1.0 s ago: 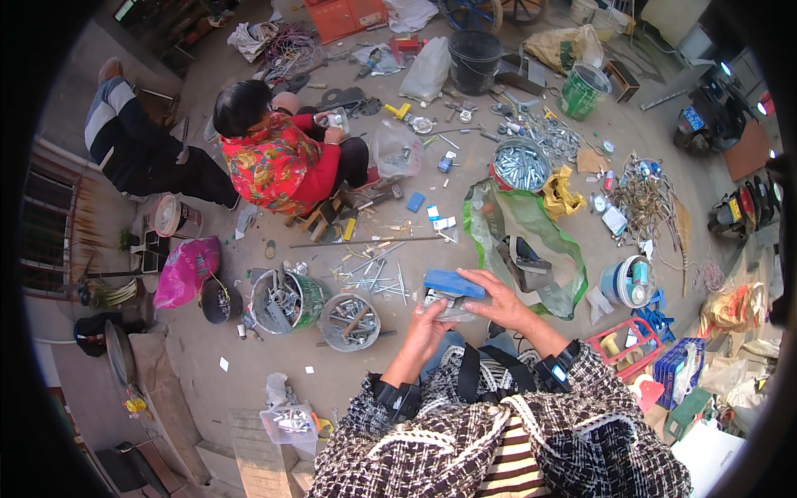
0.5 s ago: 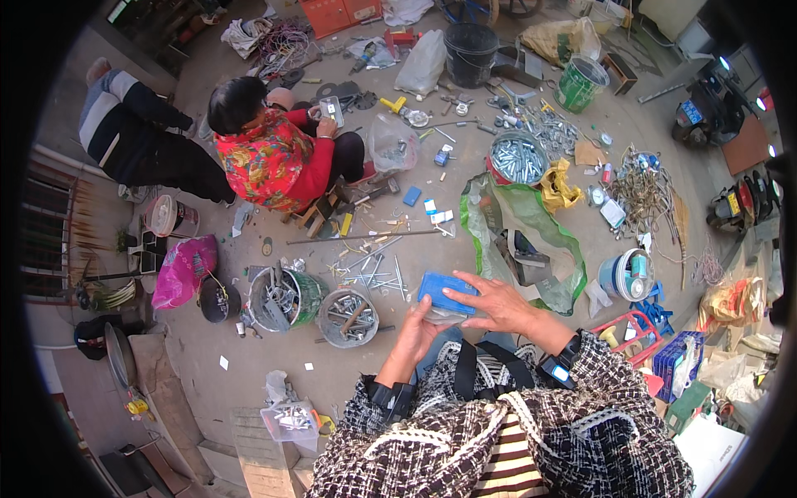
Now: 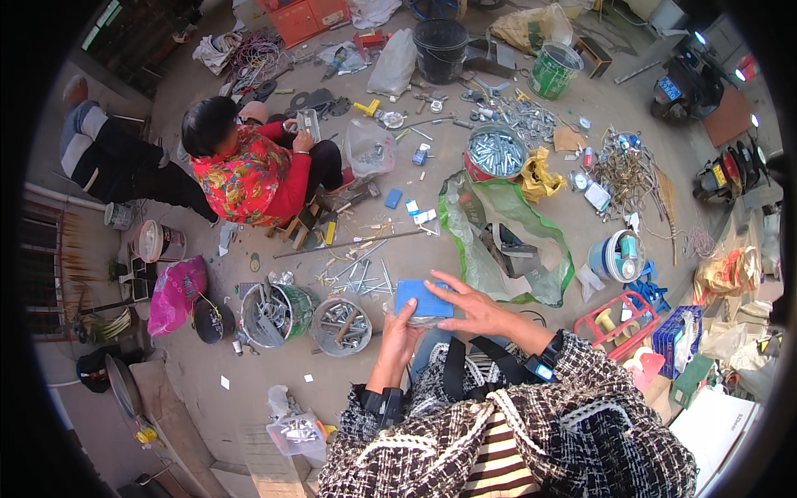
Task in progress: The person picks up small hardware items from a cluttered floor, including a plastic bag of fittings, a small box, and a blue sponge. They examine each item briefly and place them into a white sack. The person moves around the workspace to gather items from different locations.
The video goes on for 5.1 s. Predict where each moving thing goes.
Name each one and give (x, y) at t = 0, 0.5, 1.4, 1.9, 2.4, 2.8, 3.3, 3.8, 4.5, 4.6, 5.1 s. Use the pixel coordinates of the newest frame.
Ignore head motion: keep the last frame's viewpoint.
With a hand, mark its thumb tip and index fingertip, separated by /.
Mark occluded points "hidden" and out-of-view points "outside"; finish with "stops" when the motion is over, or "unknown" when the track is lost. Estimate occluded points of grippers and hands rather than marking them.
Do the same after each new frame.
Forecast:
blue sponge with clear bag of fittings: (423, 303) (420, 290) (377, 363) (437, 416) (505, 464) (515, 497) outside outside (548, 496) (549, 497) outside
left hand: (412, 300)/(417, 291) (414, 297)/(410, 285) (377, 368)/(372, 359) (437, 419)/(432, 412) (504, 454)/(495, 448) (516, 478)/(510, 472) outside/(518, 496) (556, 488)/(553, 483) (557, 473)/(552, 464) (557, 471)/(554, 462) (559, 467)/(563, 462)
right hand: (444, 322)/(432, 282) (433, 299)/(439, 279) (512, 274)/(512, 250) (518, 266)/(509, 244) (541, 225)/(528, 209) (549, 189)/(534, 172) (505, 285)/(487, 277) (477, 347)/(471, 345) (498, 427)/(492, 419) (502, 427)/(494, 418) (531, 421)/(530, 416)

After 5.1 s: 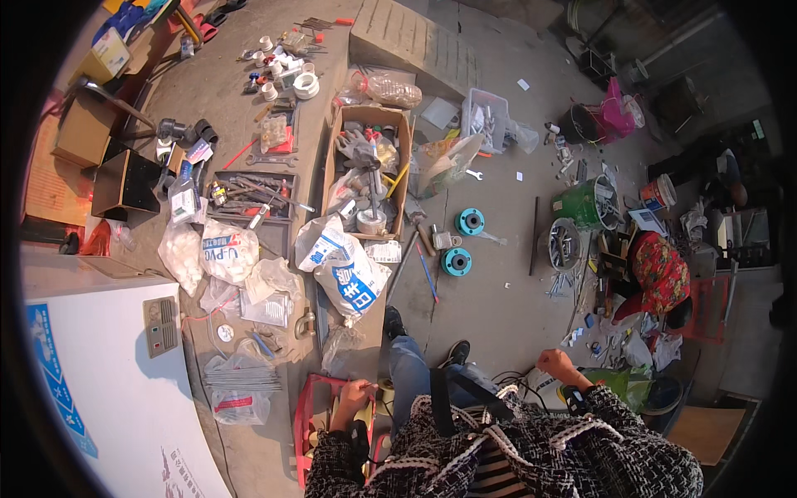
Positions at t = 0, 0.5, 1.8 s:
left hand: (376, 384)/(372, 388) (385, 368)/(382, 355) (497, 207)/(493, 199)
right hand: (539, 364)/(541, 362) (536, 407)/(535, 402) (576, 332)/(573, 331)

